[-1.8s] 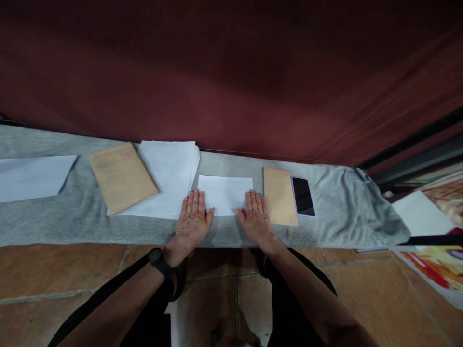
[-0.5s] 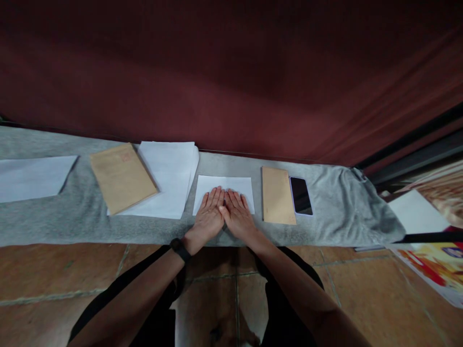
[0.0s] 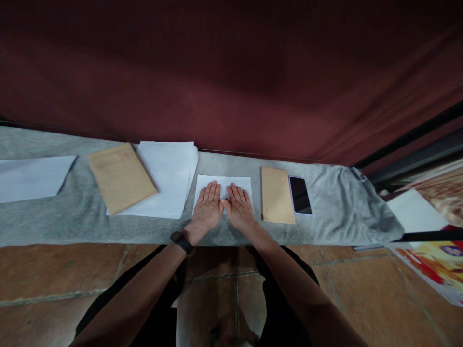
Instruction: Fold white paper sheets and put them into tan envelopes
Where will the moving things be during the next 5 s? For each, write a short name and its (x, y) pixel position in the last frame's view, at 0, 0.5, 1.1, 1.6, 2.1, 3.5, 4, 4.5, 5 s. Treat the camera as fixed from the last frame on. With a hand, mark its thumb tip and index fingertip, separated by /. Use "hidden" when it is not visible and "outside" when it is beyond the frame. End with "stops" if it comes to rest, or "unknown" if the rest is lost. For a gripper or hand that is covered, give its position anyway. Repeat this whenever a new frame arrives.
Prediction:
left hand: (220, 202)/(218, 186) (215, 200)/(208, 185) (213, 200)/(202, 185) (223, 198)/(219, 183) (224, 193)/(223, 180) (216, 197)/(201, 183) (224, 215)/(226, 196) (221, 217)/(222, 198) (219, 212)/(212, 194)
right hand: (223, 201)/(229, 188) (231, 201)/(242, 186) (235, 201)/(250, 187) (232, 194)/(239, 183) (225, 188)/(228, 180) (238, 196)/(252, 184) (224, 211)/(229, 195) (223, 217)/(230, 199) (228, 215)/(240, 196)

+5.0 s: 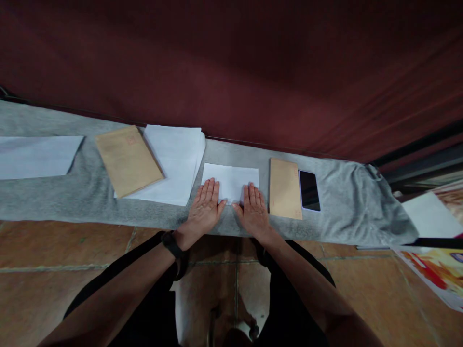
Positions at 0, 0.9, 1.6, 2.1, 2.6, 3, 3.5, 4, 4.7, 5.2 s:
left hand: (224, 202)/(218, 183) (225, 201)/(216, 183) (229, 193)/(232, 179) (233, 190)/(235, 175) (234, 190)/(236, 175) (230, 186)/(229, 172) (222, 184)/(215, 169) (224, 190)/(218, 175) (222, 199)/(218, 182) (218, 199)/(213, 183)
right hand: (233, 205)/(246, 187) (236, 204)/(251, 187) (229, 191)/(233, 179) (234, 180)/(236, 171) (236, 180)/(238, 170) (238, 181)/(246, 169) (239, 184)/(253, 172) (240, 190)/(249, 177) (237, 200)/(245, 184) (241, 200)/(250, 184)

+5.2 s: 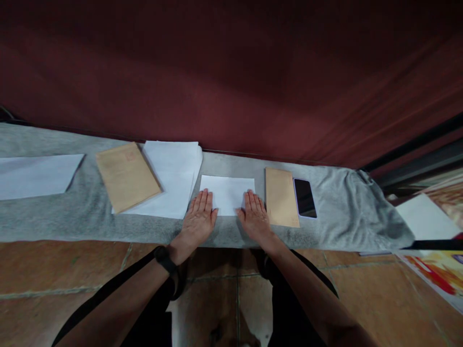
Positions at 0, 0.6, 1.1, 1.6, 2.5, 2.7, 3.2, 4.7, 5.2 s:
left hand: (216, 210)/(210, 194) (210, 201)/(204, 188) (224, 213)/(225, 197) (219, 211)/(214, 193) (218, 208)/(214, 191) (226, 210)/(226, 193) (224, 206)/(221, 190) (229, 197)/(230, 184) (227, 194)/(227, 181)
right hand: (238, 210)/(247, 194) (239, 210)/(247, 194) (230, 213)/(231, 198) (237, 211)/(242, 195) (239, 210)/(243, 195) (232, 211)/(235, 196) (238, 208)/(243, 192) (231, 194)/(233, 185) (231, 192)/(234, 181)

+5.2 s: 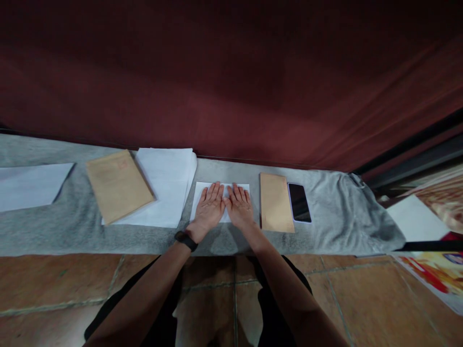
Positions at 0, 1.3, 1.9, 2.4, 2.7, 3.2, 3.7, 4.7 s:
left hand: (222, 201)/(222, 187) (226, 207)/(225, 193) (222, 209)/(222, 196) (219, 211)/(222, 197) (224, 212)/(223, 197) (225, 213)/(223, 197) (224, 216)/(227, 200) (227, 219)/(229, 204)
right hand: (226, 199)/(229, 188) (231, 201)/(238, 188) (236, 207)/(243, 193) (223, 211)/(227, 197) (233, 201)/(240, 189) (240, 195)/(246, 184) (224, 209)/(229, 195) (232, 208)/(239, 193)

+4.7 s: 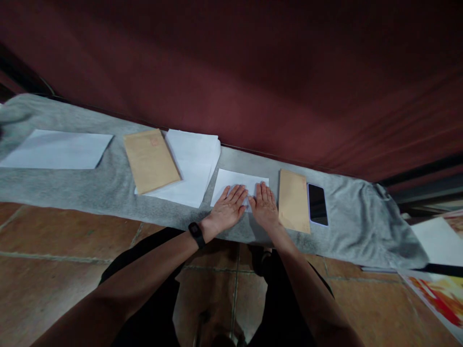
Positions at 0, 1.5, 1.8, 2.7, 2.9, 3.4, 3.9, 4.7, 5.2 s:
left hand: (245, 207)/(247, 193) (238, 209)/(240, 193) (235, 207)/(235, 190) (230, 205)/(227, 188) (230, 205)/(228, 188) (231, 203)/(228, 187) (240, 202)/(244, 187) (239, 205)/(243, 190) (240, 207)/(240, 190)
right hand: (250, 199)/(258, 185) (241, 210)/(249, 194) (246, 209)/(256, 194) (248, 209)/(258, 194) (247, 209)/(258, 194) (249, 206)/(258, 193) (242, 200)/(246, 188) (240, 206)/(246, 191) (248, 205)/(255, 190)

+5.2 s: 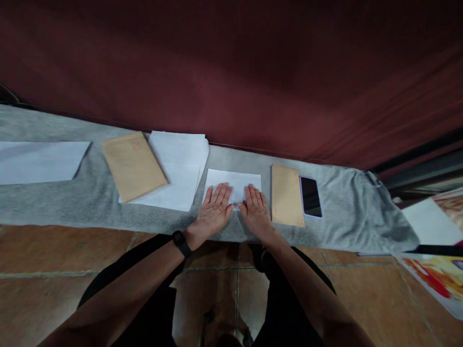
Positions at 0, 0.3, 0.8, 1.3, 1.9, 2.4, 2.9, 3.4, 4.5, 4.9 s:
left hand: (232, 207)/(231, 189) (227, 205)/(223, 188) (226, 202)/(221, 186) (233, 202)/(231, 187) (232, 197)/(230, 182) (232, 190)/(233, 177) (228, 186)/(222, 173) (225, 188)/(216, 173) (219, 187)/(210, 172) (217, 179)/(208, 165)
right hand: (240, 204)/(246, 188) (242, 204)/(249, 189) (243, 202)/(249, 187) (240, 201)/(245, 186) (241, 196)/(247, 182) (236, 188)/(240, 177) (239, 185)/(250, 174) (243, 188)/(256, 177) (234, 201)/(241, 186) (223, 209)/(229, 186)

